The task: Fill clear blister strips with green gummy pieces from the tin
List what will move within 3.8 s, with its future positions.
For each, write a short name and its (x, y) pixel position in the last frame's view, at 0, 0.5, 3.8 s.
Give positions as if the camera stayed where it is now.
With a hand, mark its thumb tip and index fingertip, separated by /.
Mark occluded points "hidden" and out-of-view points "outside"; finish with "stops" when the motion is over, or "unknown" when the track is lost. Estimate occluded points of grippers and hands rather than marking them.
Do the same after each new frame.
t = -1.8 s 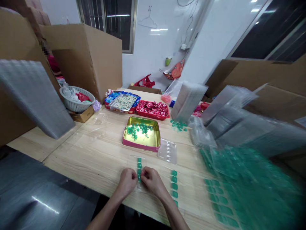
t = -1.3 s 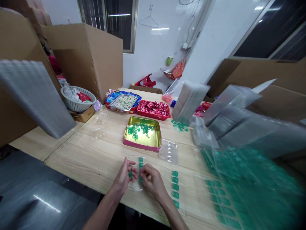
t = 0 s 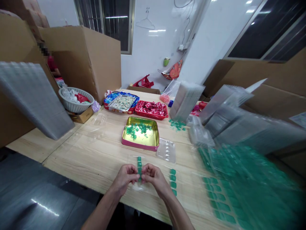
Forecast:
clear blister strip with green gummies: (139, 171) (139, 173) (267, 152)
left hand: (141, 176)/(138, 174) (138, 183)/(141, 186) unknown
right hand: (140, 177)/(143, 173) (146, 183)/(142, 186) (264, 152)/(266, 145)

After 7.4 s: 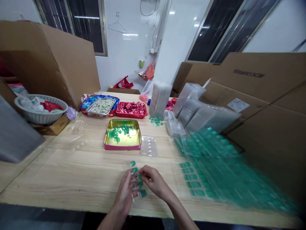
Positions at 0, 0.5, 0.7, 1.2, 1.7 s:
green gummy piece: (140, 176) (142, 176) (140, 178) (145, 190) (144, 185)
left hand: (130, 171)/(134, 170) (129, 171)/(133, 170) (130, 172)/(134, 171) (125, 171)/(129, 170) (128, 175)/(121, 166)
right hand: (145, 178)/(139, 176) (143, 176)/(143, 173) (142, 177)/(142, 174) (151, 190)/(147, 186) (146, 187)/(146, 184)

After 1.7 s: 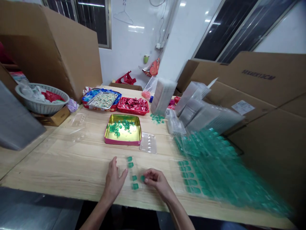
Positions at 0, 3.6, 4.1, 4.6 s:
clear plastic blister strip: (78, 128) (78, 128) (80, 130) (68, 151)
left hand: (127, 168)/(120, 159) (98, 153)/(98, 148) (85, 129)/(81, 125) (78, 151)/(74, 151)

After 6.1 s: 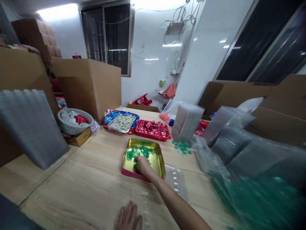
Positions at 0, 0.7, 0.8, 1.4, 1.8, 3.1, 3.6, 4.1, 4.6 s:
green gummy piece: hidden (150, 210) (146, 201) (142, 203) stops
green gummy piece: hidden (139, 219) (141, 221) (139, 216) (141, 220) (144, 212) stops
handful of green gummy pieces: hidden hidden hidden hidden hidden (142, 153) (143, 171) outside outside
right hand: (139, 164)/(135, 163) (152, 214)/(149, 208) (150, 206)/(147, 202) (147, 204)/(141, 207) (146, 226)/(139, 217) (144, 156)/(140, 152) (143, 173)/(140, 170) (145, 229)/(149, 225) outside/(150, 228)

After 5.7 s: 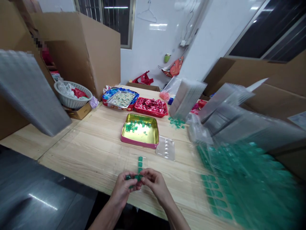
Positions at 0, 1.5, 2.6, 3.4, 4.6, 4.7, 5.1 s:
handful of green gummy pieces: (130, 180) (131, 178) (129, 179) (133, 174) stops
left hand: (139, 179)/(137, 176) (141, 180)/(139, 178) (129, 172)/(128, 171) (138, 177)/(138, 178) (138, 176)/(140, 174) stops
right hand: (140, 178)/(141, 175) (141, 181)/(143, 180) (147, 182)/(150, 183) (143, 177)/(143, 176) (143, 175)/(138, 177) (143, 174)/(139, 178) (145, 179)/(138, 177)

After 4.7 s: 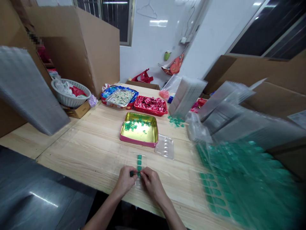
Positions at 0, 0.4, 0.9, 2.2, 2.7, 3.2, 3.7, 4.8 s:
handful of green gummy pieces: (132, 173) (133, 174) (132, 174) (132, 173) (132, 176) (132, 174) (132, 176) (129, 182)
left hand: (136, 175)/(139, 173) (137, 175)/(139, 175) (137, 174)/(139, 174) (132, 160)/(136, 168) (139, 172)/(139, 172) (139, 181)/(137, 175) (141, 174)/(138, 178) (133, 167)/(137, 170)
right hand: (142, 172)/(138, 177) (144, 178)/(137, 176) (143, 175)/(136, 176) (144, 172)/(141, 171) (139, 178)/(138, 176) (140, 181)/(137, 176) (144, 176)/(143, 173) (136, 176)/(132, 172)

